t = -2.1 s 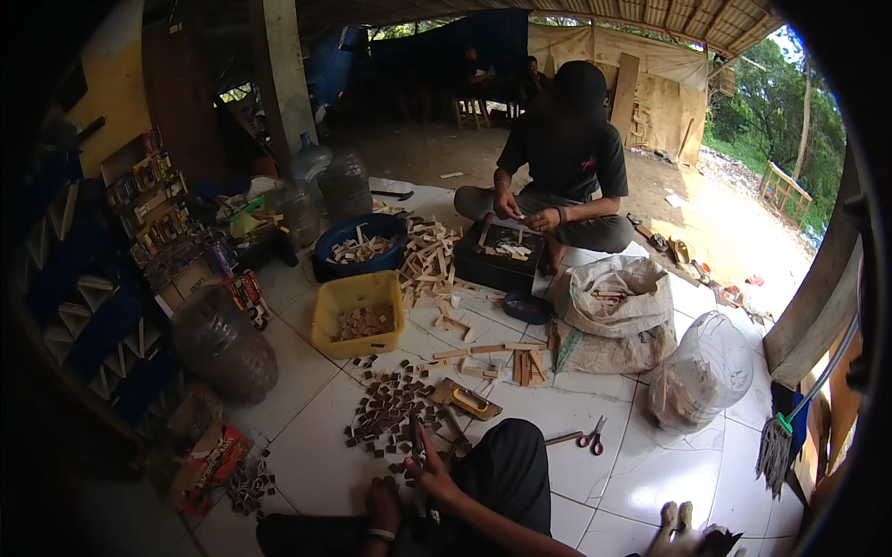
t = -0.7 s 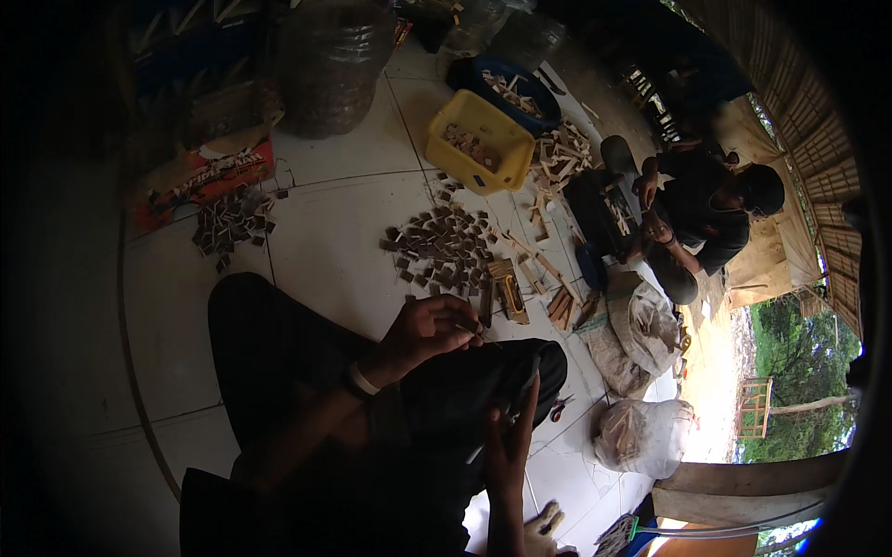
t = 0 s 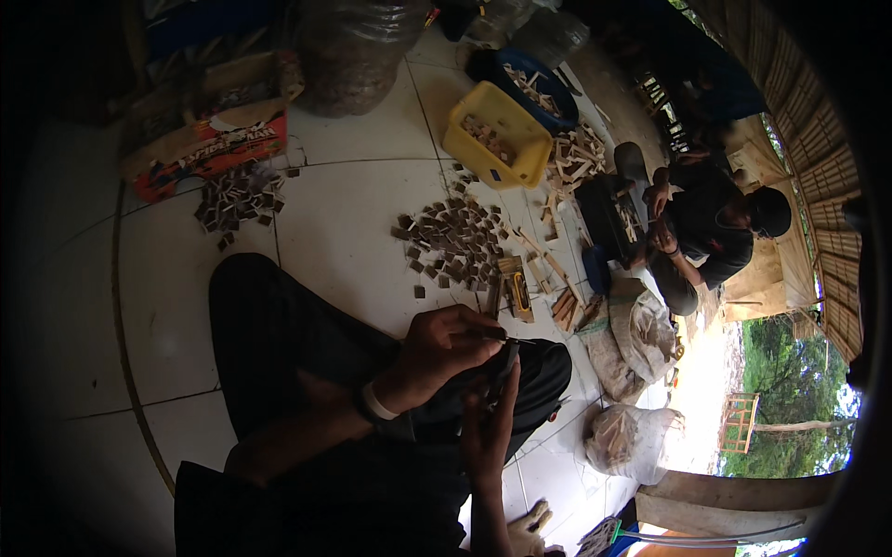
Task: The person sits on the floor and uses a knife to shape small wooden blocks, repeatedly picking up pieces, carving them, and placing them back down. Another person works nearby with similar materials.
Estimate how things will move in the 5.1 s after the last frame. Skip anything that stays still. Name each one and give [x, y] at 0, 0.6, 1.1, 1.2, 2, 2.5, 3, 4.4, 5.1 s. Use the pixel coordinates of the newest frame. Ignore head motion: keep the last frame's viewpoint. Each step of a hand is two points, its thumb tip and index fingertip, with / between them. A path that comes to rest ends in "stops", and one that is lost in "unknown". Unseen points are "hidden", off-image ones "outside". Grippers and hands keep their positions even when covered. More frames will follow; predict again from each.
metal cutting tool with dark blade: [498, 379] [498, 381] [497, 379] [491, 379] [460, 381] [463, 364] [480, 356] [461, 352] [474, 369]
small brown wooden block: [495, 336] [490, 339] [491, 342] [488, 339] [468, 326] [461, 324] [457, 289] [453, 297] [469, 310]
left hand: [494, 346]/[496, 327] [494, 353]/[496, 334] [492, 350]/[501, 328] [487, 344]/[498, 326] [467, 327]/[471, 318] [458, 322]/[468, 313] [455, 295]/[459, 292] [450, 300]/[456, 292] [464, 308]/[472, 303]
right hand: [471, 396]/[512, 355] [474, 400]/[516, 357] [469, 398]/[511, 352] [462, 395]/[505, 350] [437, 392]/[470, 348] [450, 386]/[478, 335] [460, 374]/[497, 327] [448, 382]/[476, 327] [459, 386]/[489, 338]

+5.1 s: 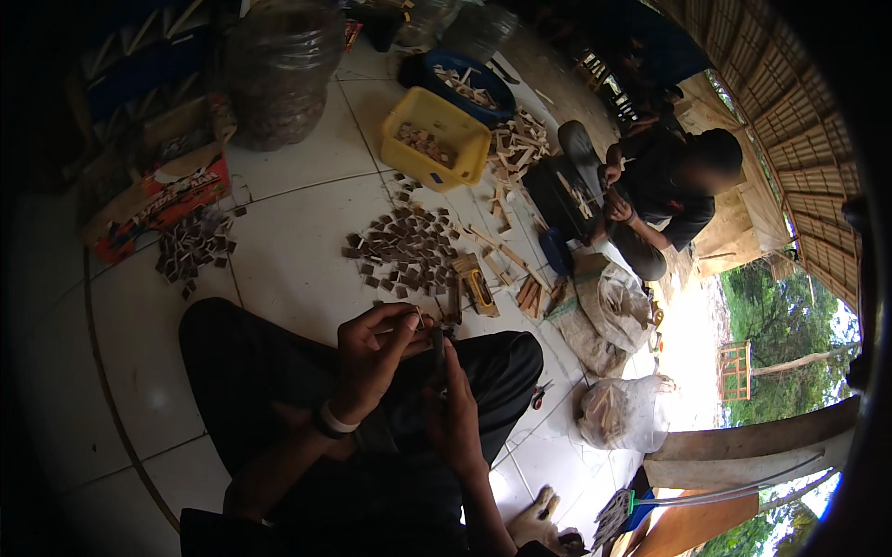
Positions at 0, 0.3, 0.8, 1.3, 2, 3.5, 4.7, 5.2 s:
metal cutting tool with dark blade: [440, 373] [443, 373] [447, 370] [446, 370] [442, 371] [436, 384] [445, 394] [448, 396]
right hand: [429, 392]/[448, 340] [432, 391]/[449, 340] [434, 391]/[453, 339] [437, 389]/[454, 338] [441, 392]/[452, 337] [420, 409]/[431, 348] [423, 417]/[438, 358] [432, 421]/[441, 363]

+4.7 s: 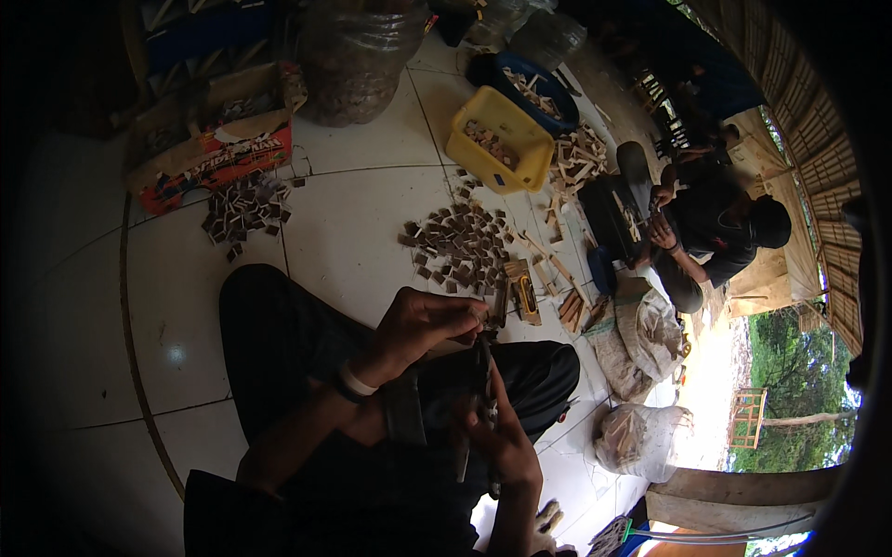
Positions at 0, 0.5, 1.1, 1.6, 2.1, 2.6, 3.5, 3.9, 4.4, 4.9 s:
metal cutting tool with dark blade: [488, 394] [491, 396] [490, 388] [491, 387] [490, 383] [487, 401] [476, 369] [475, 358] [490, 352] [463, 381]
small brown wooden block: [478, 322] [489, 322] [490, 329] [487, 333] [490, 337] [499, 364] [481, 325] [461, 310] hidden hidden
left hand: [471, 320]/[484, 306] [479, 328]/[492, 310] [482, 336]/[495, 312] [484, 344]/[496, 321] [488, 348]/[500, 326] [493, 375]/[510, 356] [472, 333]/[489, 314] [458, 319]/[470, 300] [319, 224]/[299, 209] [419, 319]/[424, 303]
right hand: [463, 414]/[485, 357] [472, 419]/[488, 363] [467, 406]/[497, 359] [464, 404]/[497, 357] [451, 395]/[454, 381] [460, 395]/[453, 408] [433, 373]/[452, 388] [456, 367]/[465, 379] [473, 371]/[467, 362] [445, 425]/[444, 394]

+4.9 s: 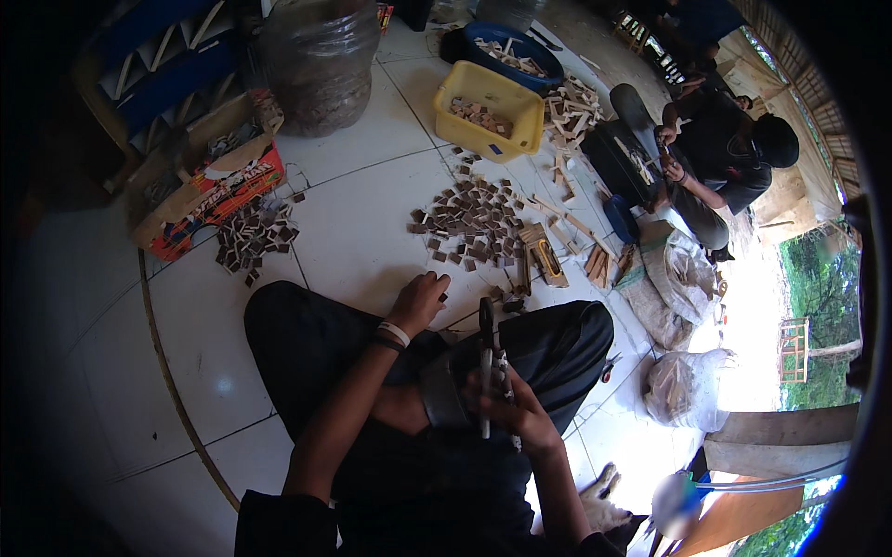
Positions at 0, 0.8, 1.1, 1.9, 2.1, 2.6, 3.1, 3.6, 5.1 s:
metal cutting tool with dark blade: [493, 356] [504, 349] [502, 346] [499, 342] [496, 343] [493, 346] [479, 346] [470, 339] [480, 332]
small brown wooden block: [443, 297] [484, 291] [483, 291] [480, 286] [477, 286] [475, 284] [472, 279] [470, 290] [463, 282]
left hand: [445, 303]/[446, 287] [483, 298]/[485, 286] [480, 299]/[485, 287] [477, 292]/[483, 282] [477, 293]/[482, 283] [473, 289]/[478, 279] [466, 287]/[471, 278] [456, 285]/[462, 288] [461, 281]/[467, 280]
right hand: [482, 404]/[478, 373] [485, 386]/[510, 335] [485, 386]/[510, 332] [481, 383]/[505, 328] [478, 383]/[503, 328] [474, 384]/[500, 323] [464, 385]/[480, 329] [459, 370]/[483, 318] [468, 370]/[484, 311]

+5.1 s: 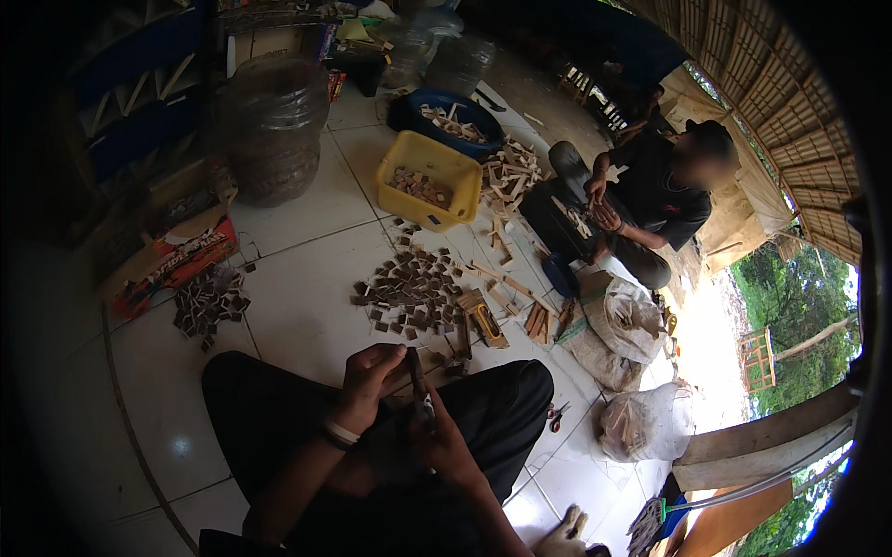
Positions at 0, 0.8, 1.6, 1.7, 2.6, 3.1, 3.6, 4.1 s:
small brown wooden block: [400, 354] [388, 339] [394, 335] [394, 335] [392, 336] [388, 341] stops
left hand: [401, 351]/[407, 349] [386, 347]/[389, 327] [386, 339]/[399, 336] [389, 341]/[401, 338] [388, 341]/[402, 343] [397, 350]/[399, 341] [399, 351]/[399, 342] [404, 355]/[413, 340]
right hand: [413, 432]/[424, 377] [408, 416]/[418, 364] [440, 424]/[443, 372] [439, 424]/[443, 372] [436, 427]/[440, 373] [433, 428]/[436, 375] stops

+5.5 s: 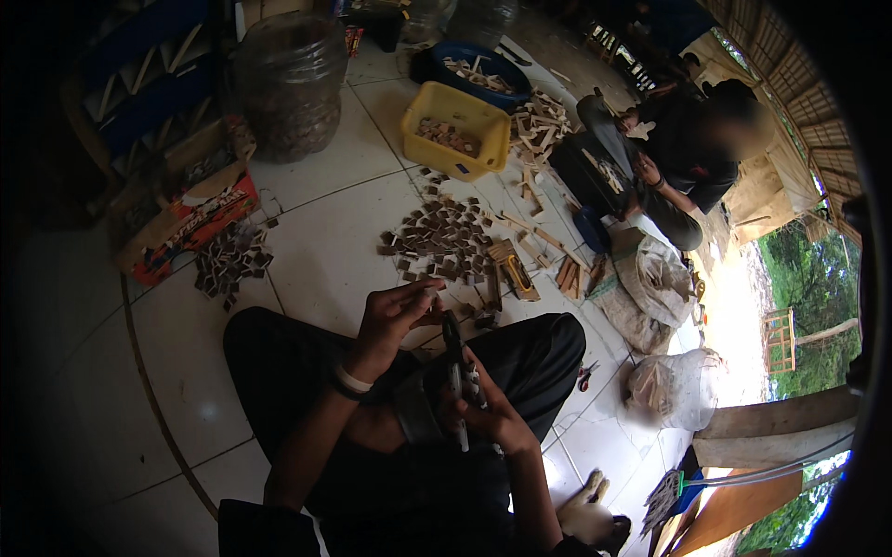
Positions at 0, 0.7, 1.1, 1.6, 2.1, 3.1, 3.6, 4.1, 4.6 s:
metal cutting tool with dark blade: [464, 373] [463, 362] [464, 363] [465, 372] [449, 367] [468, 416] [478, 375] stops
small brown wooden block: [433, 290] [445, 301] [446, 305] [458, 317] [440, 305] hidden hidden hidden hidden
small brown wooden block: [385, 251] [385, 251] [385, 251] [385, 251] [385, 251] [385, 251] [415, 279] [439, 318] [439, 320]
left hand: [424, 297]/[438, 281] [434, 307]/[446, 290] [438, 311]/[450, 293] [453, 327]/[465, 307] [438, 312]/[450, 295] [385, 257]/[381, 249] [415, 285]/[418, 272] [445, 325]/[446, 310] [447, 327]/[449, 313]
right hand: [457, 407]/[460, 349] [457, 399]/[468, 342] [458, 397]/[470, 342] [445, 385]/[436, 401] [432, 385]/[437, 394] [460, 461]/[451, 449] [469, 424]/[486, 374] [474, 431]/[490, 370] [474, 431]/[490, 369]

